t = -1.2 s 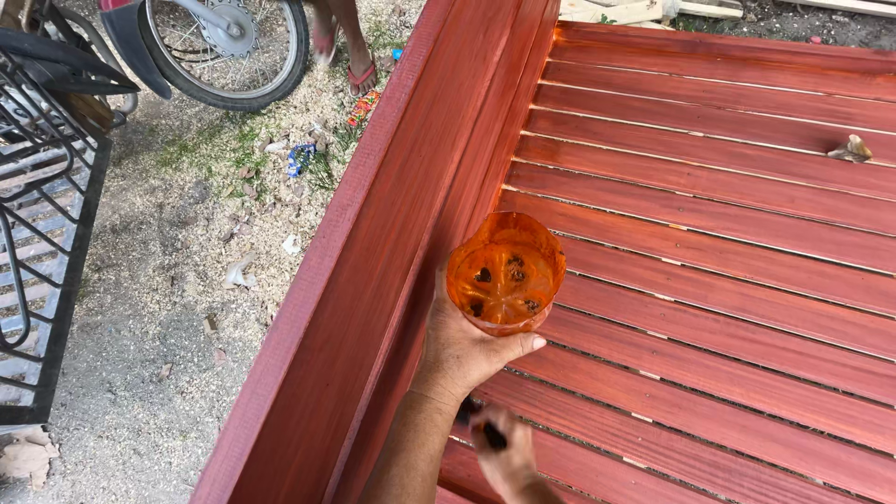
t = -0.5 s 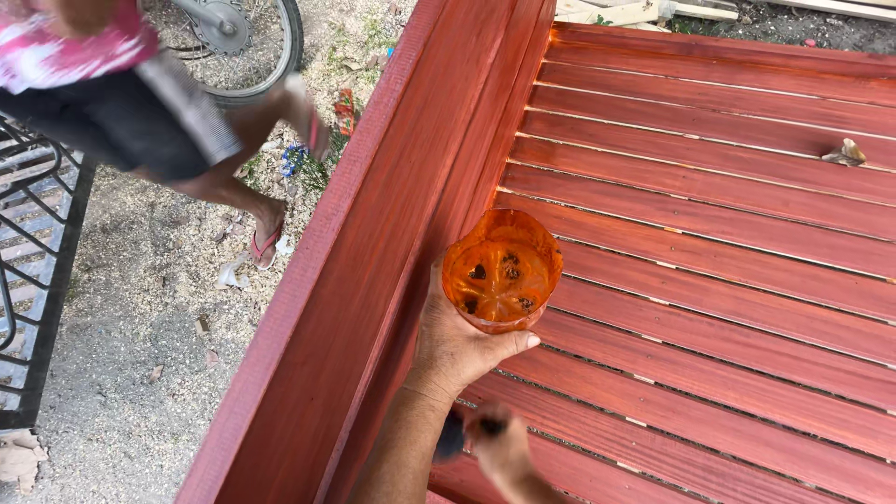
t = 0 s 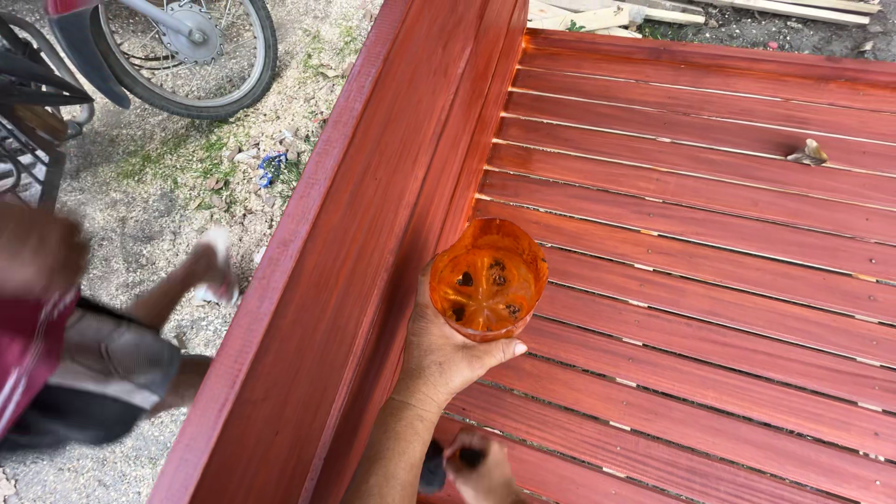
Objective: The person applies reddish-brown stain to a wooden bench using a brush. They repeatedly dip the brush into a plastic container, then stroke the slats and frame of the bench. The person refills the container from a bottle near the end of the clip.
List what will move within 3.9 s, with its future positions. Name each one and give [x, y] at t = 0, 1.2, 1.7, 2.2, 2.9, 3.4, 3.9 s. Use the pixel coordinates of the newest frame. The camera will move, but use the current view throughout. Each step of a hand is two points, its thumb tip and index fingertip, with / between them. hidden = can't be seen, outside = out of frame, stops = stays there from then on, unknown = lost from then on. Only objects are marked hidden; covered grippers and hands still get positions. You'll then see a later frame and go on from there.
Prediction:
orange-stained plastic container: [487, 279] [471, 263] [476, 252] [479, 251] [477, 264] [589, 266] [603, 276]
black and yellow paintbrush: [441, 463] hidden hidden hidden hidden [663, 397] [662, 393]
left hand: [526, 350]/[462, 263] [511, 323]/[444, 250] [516, 309]/[450, 240] [522, 311]/[460, 242] [520, 324]/[467, 258] [627, 338]/[578, 257] [642, 352]/[601, 269]
right hand: [451, 447]/[452, 450] [480, 336]/[477, 338] [490, 326]/[494, 320] [488, 377]/[464, 361] [444, 360]/[437, 331] [662, 452]/[657, 440] [636, 420]/[635, 409]

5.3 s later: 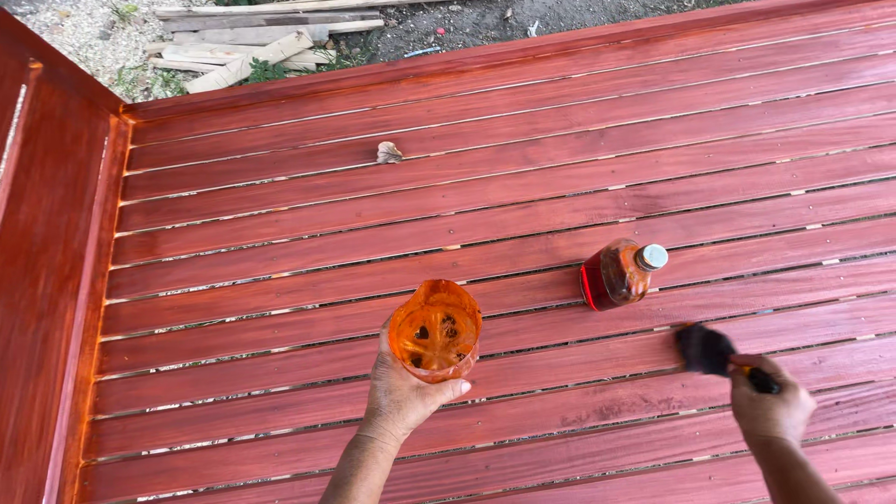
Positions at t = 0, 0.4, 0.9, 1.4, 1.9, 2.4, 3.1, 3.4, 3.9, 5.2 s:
orange-stained plastic container: [434, 330] [424, 326] [279, 354] [200, 358] [209, 358] [311, 344] [368, 341] [335, 339] stops
black and yellow paintbrush: [722, 358] [643, 355] [426, 381] [283, 294] [119, 387] [303, 319] [356, 320] [322, 313] stops
glass bottle of stain: [616, 276] [616, 276] [616, 276] [616, 276] [616, 276] [616, 276] [639, 274] [543, 313] [420, 367] [435, 353]
white bottle cap: [652, 258] [652, 258] [652, 258] [652, 258] [652, 258] [652, 258] [683, 254] [547, 277] hidden [288, 346]
left hand: [471, 384]/[420, 315] [468, 378]/[419, 314] [356, 394]/[303, 334] [296, 390]/[243, 335] [330, 377]/[283, 322] [384, 365]/[337, 319] [410, 372]/[350, 332] [344, 357]/[310, 347] [406, 317]/[423, 307] [368, 328]/[358, 313]
right hand: [736, 365]/[737, 366] [635, 366]/[638, 359] [440, 397]/[439, 392] [360, 287]/[367, 278] [268, 385]/[256, 360] [535, 306]/[551, 311] [626, 280]/[658, 265] [541, 324]/[565, 292] [434, 386]/[433, 328] [467, 366]/[462, 335]

